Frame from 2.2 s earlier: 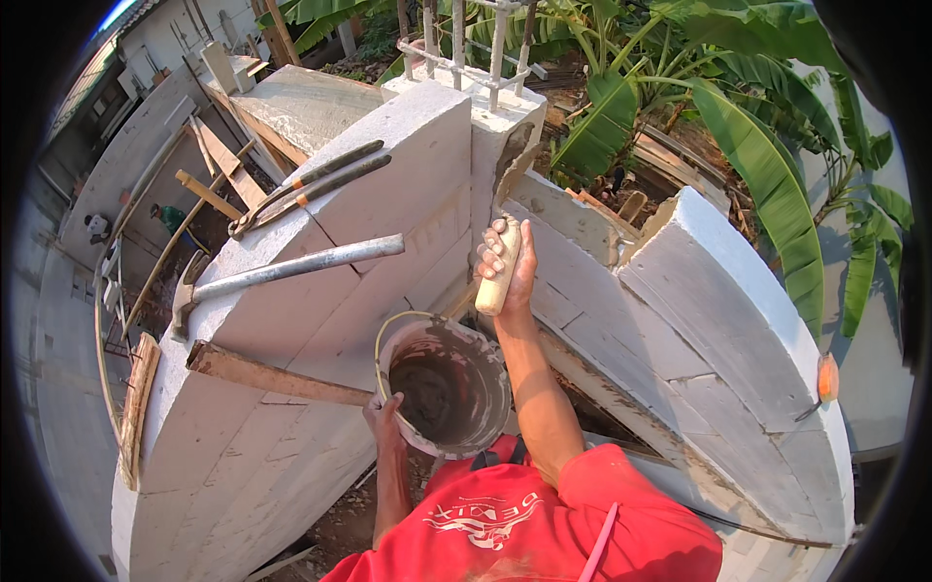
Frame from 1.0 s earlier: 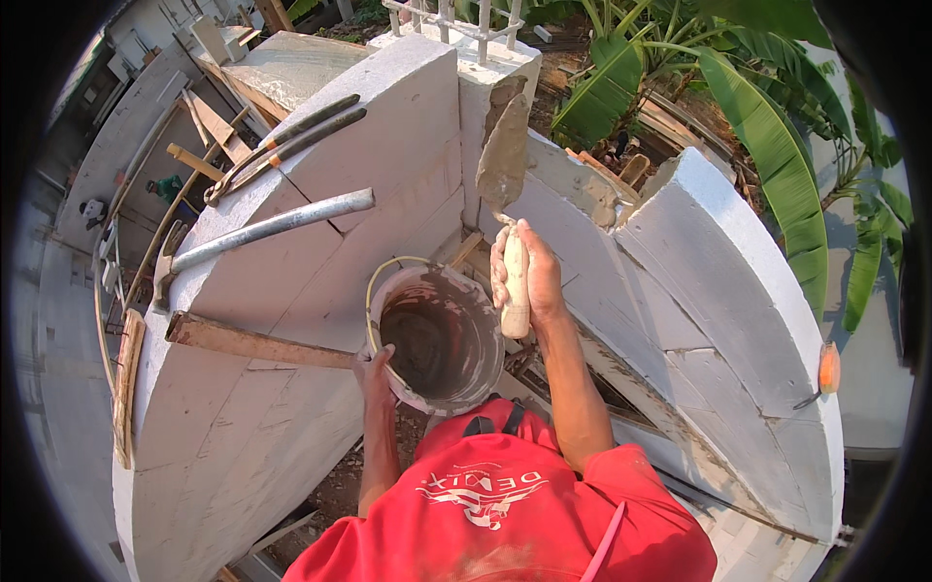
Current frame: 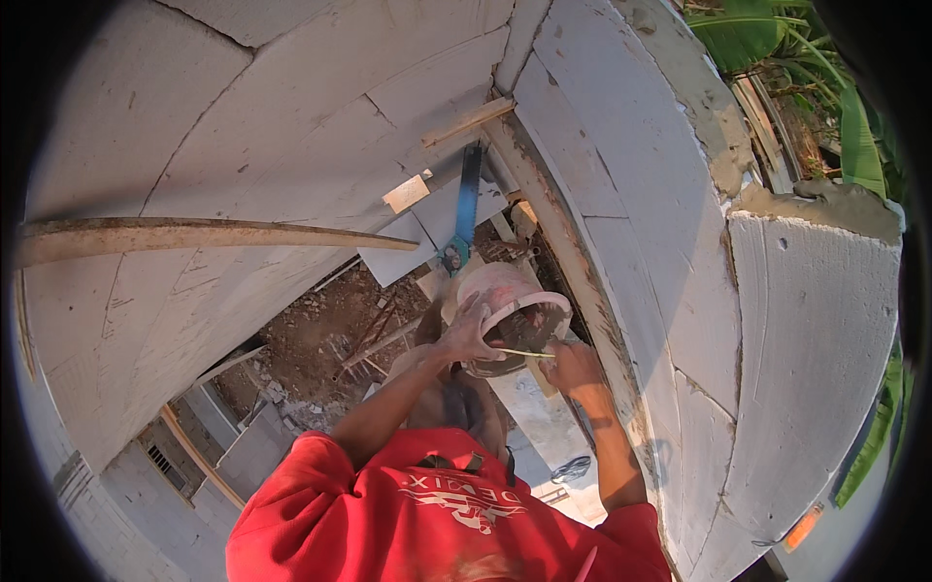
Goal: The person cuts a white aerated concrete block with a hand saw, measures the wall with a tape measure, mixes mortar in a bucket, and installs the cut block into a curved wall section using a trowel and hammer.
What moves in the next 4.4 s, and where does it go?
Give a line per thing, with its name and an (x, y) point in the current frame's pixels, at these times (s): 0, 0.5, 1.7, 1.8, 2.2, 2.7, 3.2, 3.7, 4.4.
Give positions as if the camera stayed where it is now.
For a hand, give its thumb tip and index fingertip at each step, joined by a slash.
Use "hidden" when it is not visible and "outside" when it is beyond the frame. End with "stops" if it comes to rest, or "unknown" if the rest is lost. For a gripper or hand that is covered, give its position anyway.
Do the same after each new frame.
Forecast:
mortar trowel with pale handle: (536, 324) (532, 340) (521, 353) (519, 351) (520, 351) hidden hidden hidden hidden
plastic mortar bucket: (508, 320) (527, 342) (516, 357) (516, 356) (516, 354) (515, 350) (514, 345) (513, 339) (514, 348)
long rusty metal straightedge: (240, 233) (240, 233) (313, 217) (321, 202) (326, 183) (238, 240) (295, 222) (350, 82) (405, 159)
left hand: (497, 348)/(488, 303) (415, 322)/(408, 315) (336, 216)/(339, 198) (344, 204)/(347, 186) (370, 186)/(370, 175) (384, 214)/(386, 209) (459, 218)/(454, 208) (437, 166)/(437, 161) (373, 216)/(363, 204)
right hand: (539, 366)/(547, 345) (520, 377)/(524, 362) (516, 374)/(520, 361) (516, 371)/(521, 359) (512, 371)/(514, 361) (486, 315)/(491, 307) (486, 309)/(491, 304) (498, 334)/(503, 330) (492, 332)/(498, 327)

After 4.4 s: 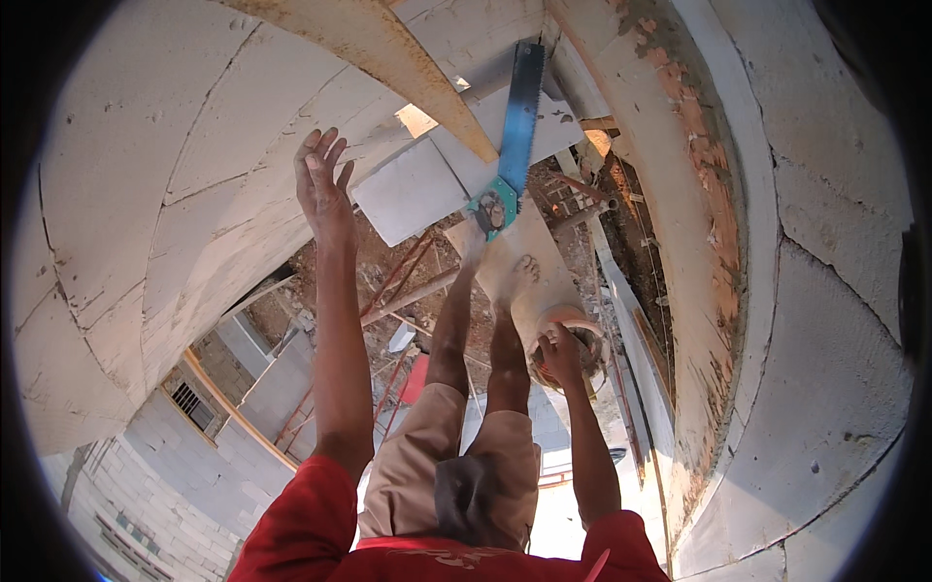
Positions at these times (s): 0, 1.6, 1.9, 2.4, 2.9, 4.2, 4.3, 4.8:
long rusty metal straightedge: (386, 51) (386, 51) (386, 51) (462, 10) outside outside stops
cut white aerated concrete block: (409, 191) (382, 197) (353, 260) (370, 266) (372, 275) (417, 336) (431, 352) outside
left hand: (312, 168)/(320, 139) (347, 224)/(351, 229) (315, 287)/(313, 293) (332, 298)/(331, 303) (332, 310)/(334, 310) (363, 376)/(358, 346) (366, 396)/(359, 357) outside/(377, 505)
right hand: (539, 333)/(549, 323) (519, 285)/(527, 279) (542, 221)/(577, 219) (519, 39)/(488, 56) (518, 31)/(483, 37) (519, 335)/(543, 291) (524, 393)/(544, 338) unknown

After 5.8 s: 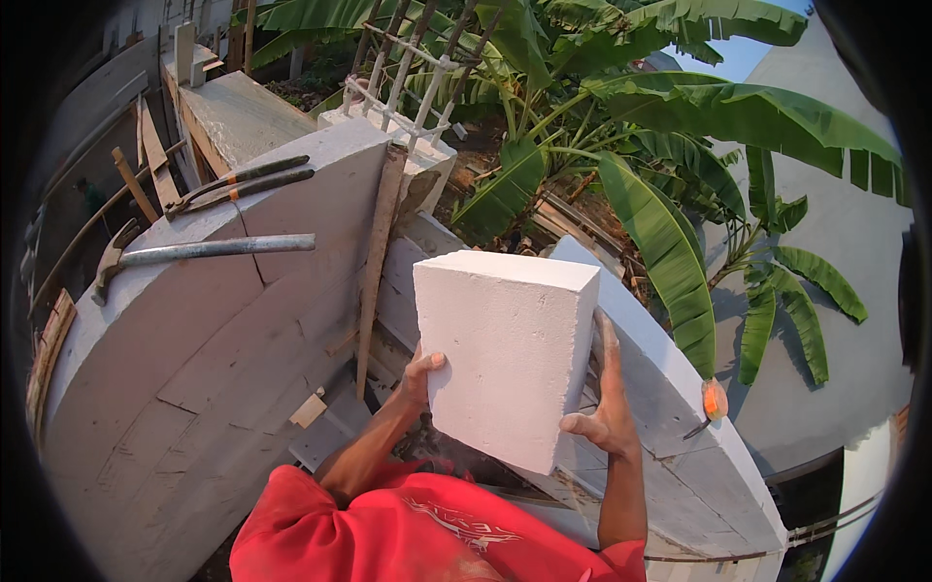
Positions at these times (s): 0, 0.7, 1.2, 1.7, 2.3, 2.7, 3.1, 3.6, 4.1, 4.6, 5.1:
long rusty metal straightedge: (377, 247) (385, 233) (371, 247) (357, 258) (345, 270) (339, 275) (336, 270) (337, 271) (340, 269) (436, 288) (514, 284)
cut white aerated concrete block: (504, 356) (495, 140) (496, 173) (489, 195) (470, 226) (473, 225) (474, 225) (473, 226) (473, 225) (489, 217) (489, 217)
left hand: (443, 358)/(459, 324) (394, 260)/(370, 240) (365, 277)/(353, 264) (350, 287)/(340, 267) (342, 285)/(333, 273) (339, 289)/(327, 272) (334, 290)/(325, 271) (334, 292)/(327, 279) (337, 290)/(331, 277) (417, 319)/(419, 303) (525, 313)/(532, 304)
right hand: (563, 396)/(608, 304) (548, 153)/(549, 40) (526, 169)/(508, 93) (510, 188)/(492, 123) (487, 223)/(471, 161) (483, 224)/(474, 168) (483, 223)/(473, 171) (482, 224)/(480, 173) (478, 222)/(478, 171) (440, 383)/(458, 365) (479, 422)/(490, 417)

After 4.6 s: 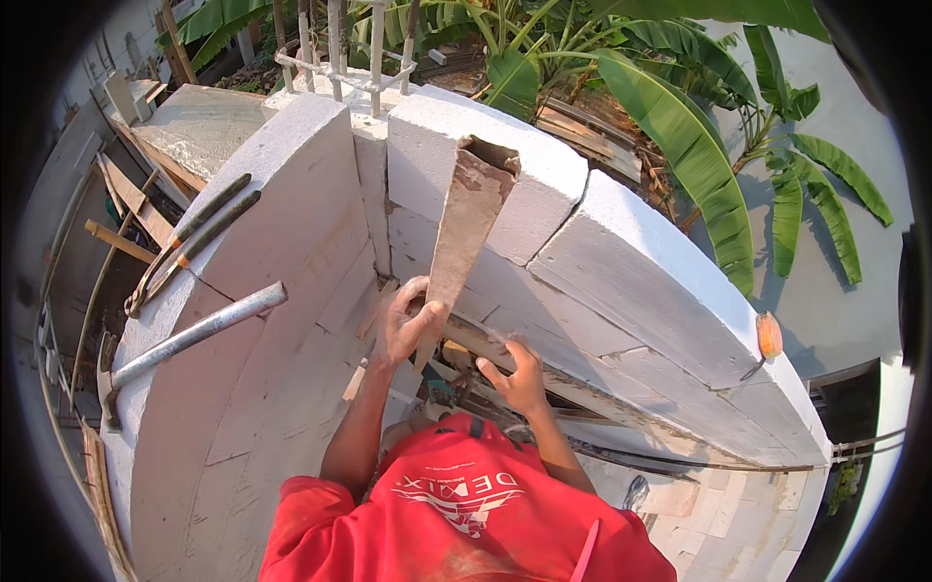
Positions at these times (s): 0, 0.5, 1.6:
long rusty metal straightedge: (451, 262) (541, 240) (637, 377)
left hand: (439, 305)/(437, 282) (565, 299)/(570, 272) (431, 235)/(439, 231)
right hand: (481, 363)/(495, 336) (529, 388)/(539, 377) (711, 417)/(706, 413)

